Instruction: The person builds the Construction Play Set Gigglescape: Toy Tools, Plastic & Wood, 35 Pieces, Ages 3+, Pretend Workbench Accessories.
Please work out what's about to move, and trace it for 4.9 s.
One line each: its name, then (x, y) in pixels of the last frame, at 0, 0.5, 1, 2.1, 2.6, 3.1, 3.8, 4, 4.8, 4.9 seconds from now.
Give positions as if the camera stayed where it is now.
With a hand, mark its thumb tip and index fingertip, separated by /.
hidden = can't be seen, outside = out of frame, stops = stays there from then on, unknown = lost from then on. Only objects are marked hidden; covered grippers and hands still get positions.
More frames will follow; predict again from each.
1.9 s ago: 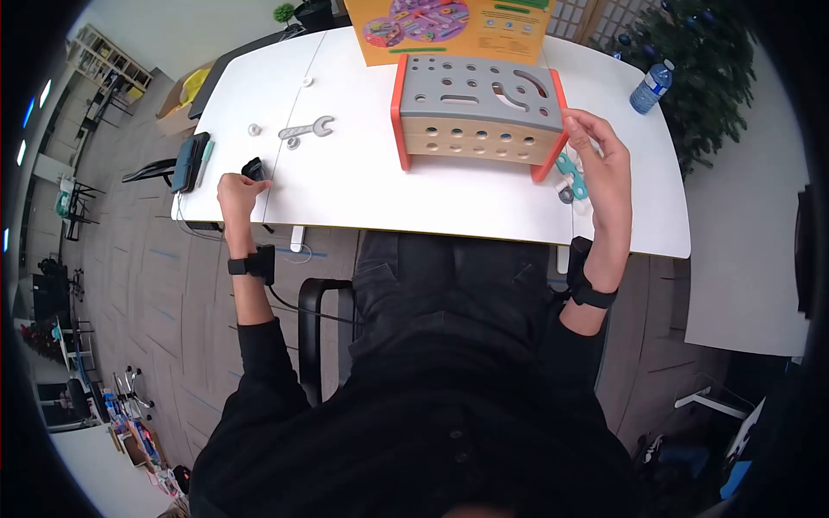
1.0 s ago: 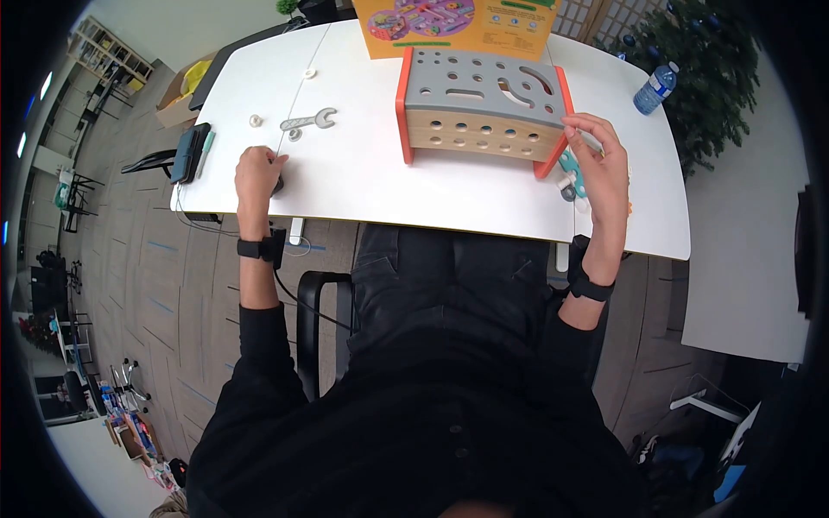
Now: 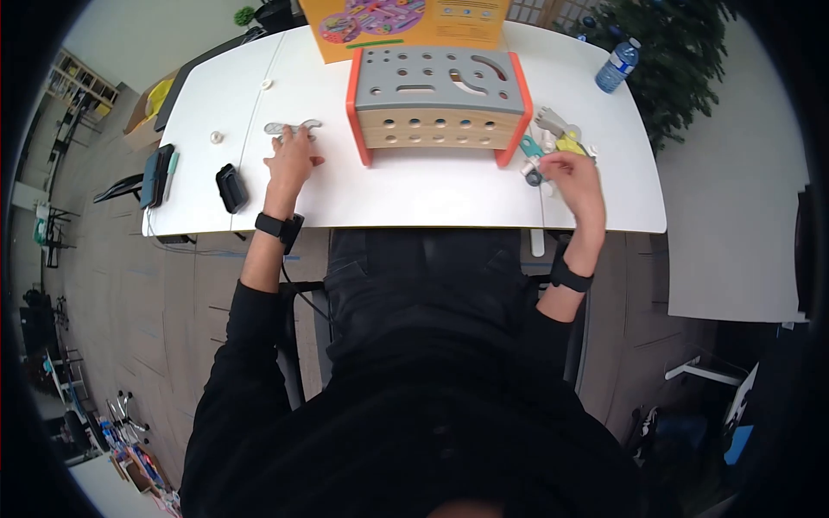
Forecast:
short white toy bolt: (530, 164) (530, 164) (530, 164) (530, 164) (530, 164) (531, 163) (488, 173) (445, 179) hidden hidden
white toy nut: (591, 152) (591, 152) (591, 152) (591, 152) (591, 152) (591, 152) hidden hidden (595, 106) (582, 80)
left hand: (314, 156)/(304, 125) (315, 154)/(311, 125) (355, 192)/(369, 139) (355, 180)/(350, 165) (393, 203)/(402, 187) (424, 201)/(439, 190) (506, 182)/(504, 171) (465, 189)/(459, 183) (371, 148)/(359, 145) (374, 141)/(358, 146)
right hand: (547, 162)/(542, 155) (470, 214)/(476, 197) (477, 217)/(476, 197) (477, 217)/(475, 198) (537, 176)/(546, 166) (536, 153)/(538, 147) (535, 157)/(533, 150) (597, 143)/(600, 136) (592, 96)/(596, 94) (582, 82)/(584, 76)

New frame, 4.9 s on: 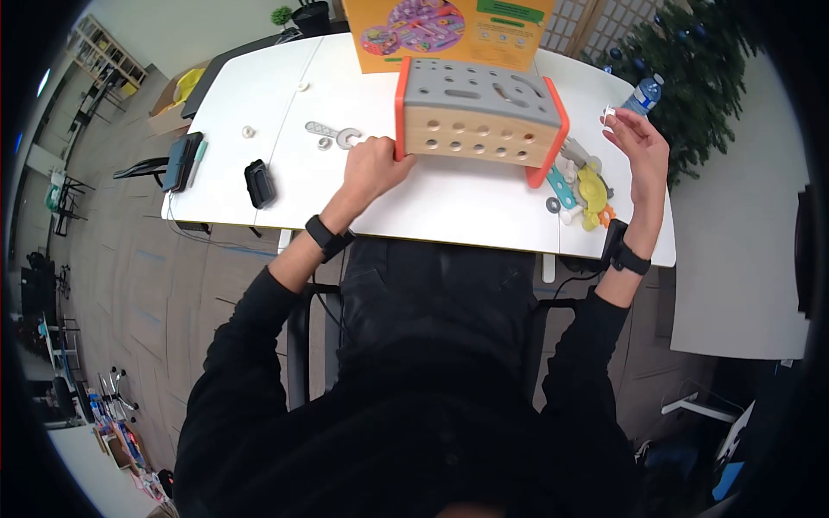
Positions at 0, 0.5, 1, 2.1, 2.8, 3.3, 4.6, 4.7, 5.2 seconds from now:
wooden toy workbench with red sides: (478, 117) (470, 100) (472, 112) stops
white toy nut: (607, 114) (529, 106) (460, 109) hidden (410, 113) (410, 112) hidden hidden hidden
left hand: (407, 154)/(391, 157) (405, 97)/(388, 118) (405, 86)/(394, 102) (392, 110)/(393, 109) (396, 107)/(400, 112) (391, 104)/(394, 103) (391, 114)/(395, 108) (391, 114)/(396, 107) (399, 78)/(389, 101)
right hand: (608, 116)/(610, 110) (530, 109)/(526, 93) (458, 109)/(463, 101) (423, 106)/(428, 104) (415, 106)/(415, 102) (416, 104)/(411, 103) (415, 113)/(418, 103) (415, 112)/(416, 102) (550, 51)/(546, 53)

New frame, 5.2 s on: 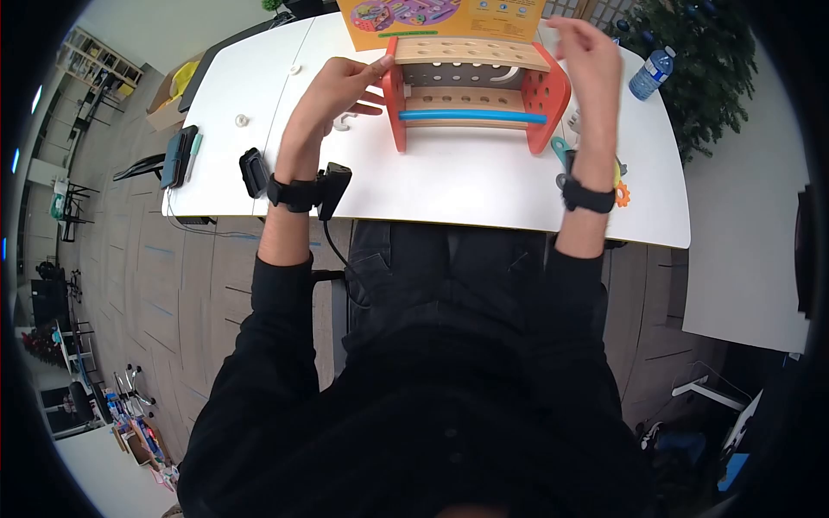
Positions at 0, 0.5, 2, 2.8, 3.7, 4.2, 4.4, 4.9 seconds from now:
left hand: (389, 53)/(382, 78) (399, 64)/(403, 80) (413, 118)/(388, 80) (444, 49)/(419, 34) (438, 44)/(423, 32) stops
right hand: (553, 18)/(549, 20) (552, 55)/(543, 66) (564, 144)/(559, 111) (530, 47)/(534, 41) stops

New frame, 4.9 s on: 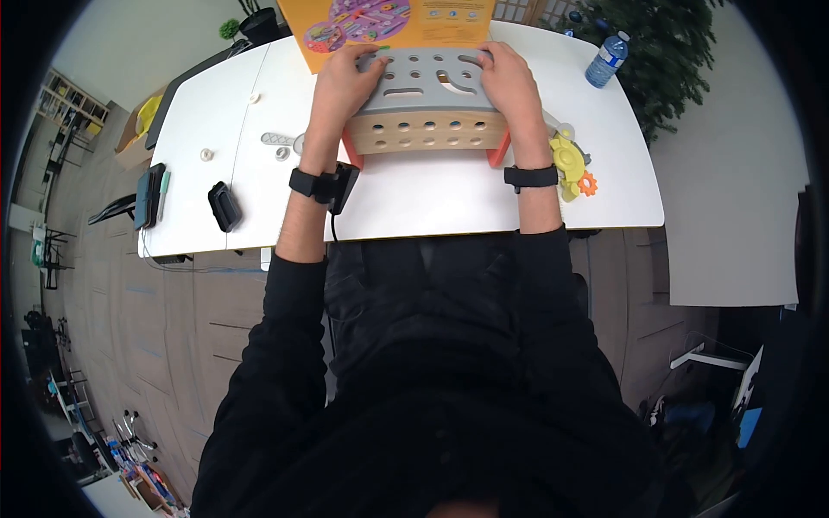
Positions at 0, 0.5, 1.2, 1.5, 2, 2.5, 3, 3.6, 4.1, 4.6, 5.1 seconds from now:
long white toy bolt with collar: hidden hidden hidden hidden (540, 144) (544, 126) (547, 106) (525, 97) (511, 101) (451, 133) (426, 141)
left hand: (385, 56)/(372, 44) (362, 52)/(367, 43) (349, 64)/(341, 50) (348, 64)/(341, 49) (349, 61)/(349, 44) (349, 59)/(348, 44) (346, 56)/(346, 42) (348, 61)/(347, 46) (348, 61)/(347, 46) (340, 54)/(349, 40) (426, 160)/(432, 117)
right hand: (484, 53)/(482, 46) (485, 56)/(482, 45) (486, 55)/(481, 44) (486, 54)/(482, 44) (545, 107)/(540, 101) (548, 134)/(544, 130) (550, 117)/(555, 107) (527, 104)/(536, 96) (515, 112)/(522, 101) (461, 144)/(467, 128) (438, 156)/(444, 136)

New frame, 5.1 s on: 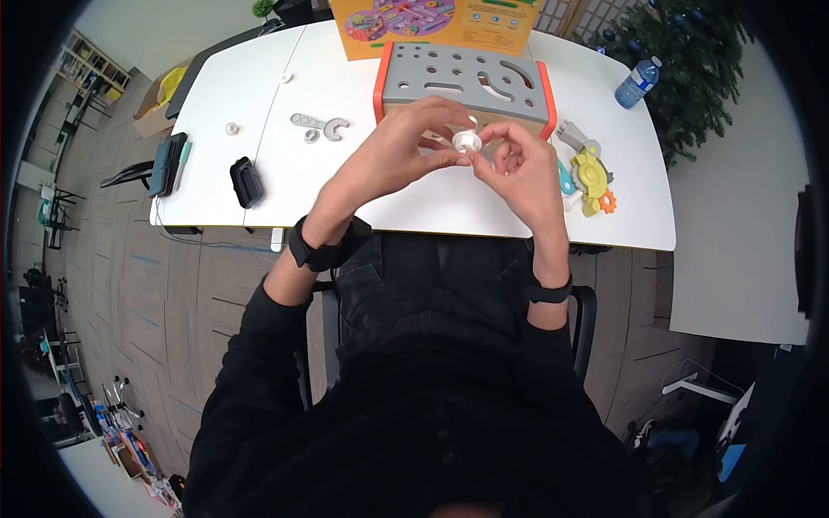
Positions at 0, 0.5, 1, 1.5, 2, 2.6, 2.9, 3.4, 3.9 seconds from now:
long white toy bolt with collar: (466, 141) (431, 157) (416, 156) (505, 181) (575, 158) hidden hidden hidden hidden
left hand: (464, 160)/(474, 119) (438, 169)/(451, 139) (419, 171)/(436, 155) (503, 187)/(517, 162) (439, 167)/(457, 148) (311, 122)/(312, 118) (361, 153)/(360, 123) (391, 134)/(380, 133) (389, 92)/(375, 121)
right hand: (475, 157)/(483, 139) (480, 173)/(487, 155) (487, 196)/(490, 180) (503, 181)/(511, 161) (564, 162)/(573, 154) (564, 148)/(570, 141) (542, 149)/(545, 132) (528, 144)/(533, 143) (553, 108)/(559, 116)

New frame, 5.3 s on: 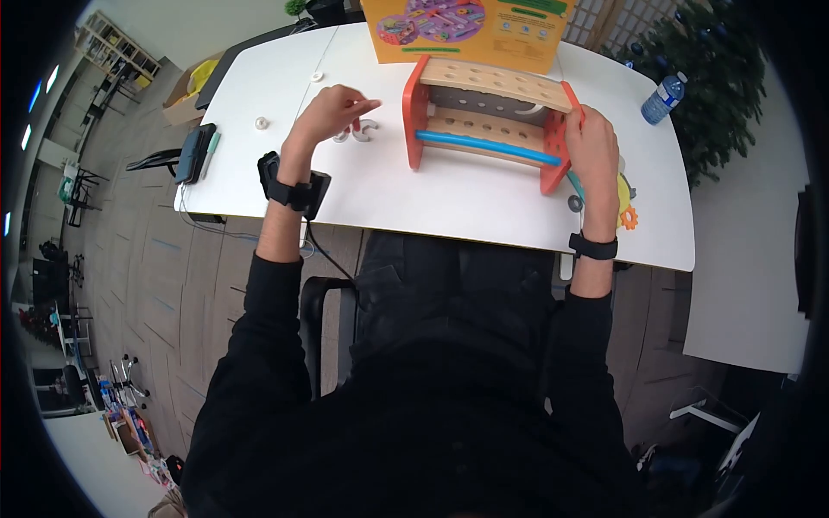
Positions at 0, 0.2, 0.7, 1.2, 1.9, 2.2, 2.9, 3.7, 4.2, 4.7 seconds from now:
orange toy gear: (628, 218) (628, 218) (628, 218) (628, 218) (631, 210) (628, 220) (640, 204) (658, 179) (564, 191) (535, 176)
left hand: (378, 100)/(366, 113) (377, 125)/(372, 133) (414, 109)/(422, 98) (410, 119)/(418, 108) (477, 213)/(459, 214) (523, 231)/(507, 230) (532, 226)/(534, 234) (538, 219)/(543, 216) (555, 190)/(554, 192) (520, 176)/(513, 175)
right hand: (575, 105)/(574, 122) (576, 106)/(572, 123) (575, 105)/(574, 122) (585, 115)/(583, 127) (620, 216)/(631, 203) (620, 217)/(631, 212) (640, 208)/(639, 181) (638, 182)/(649, 149) (557, 209)/(564, 170) (586, 214)/(588, 205)

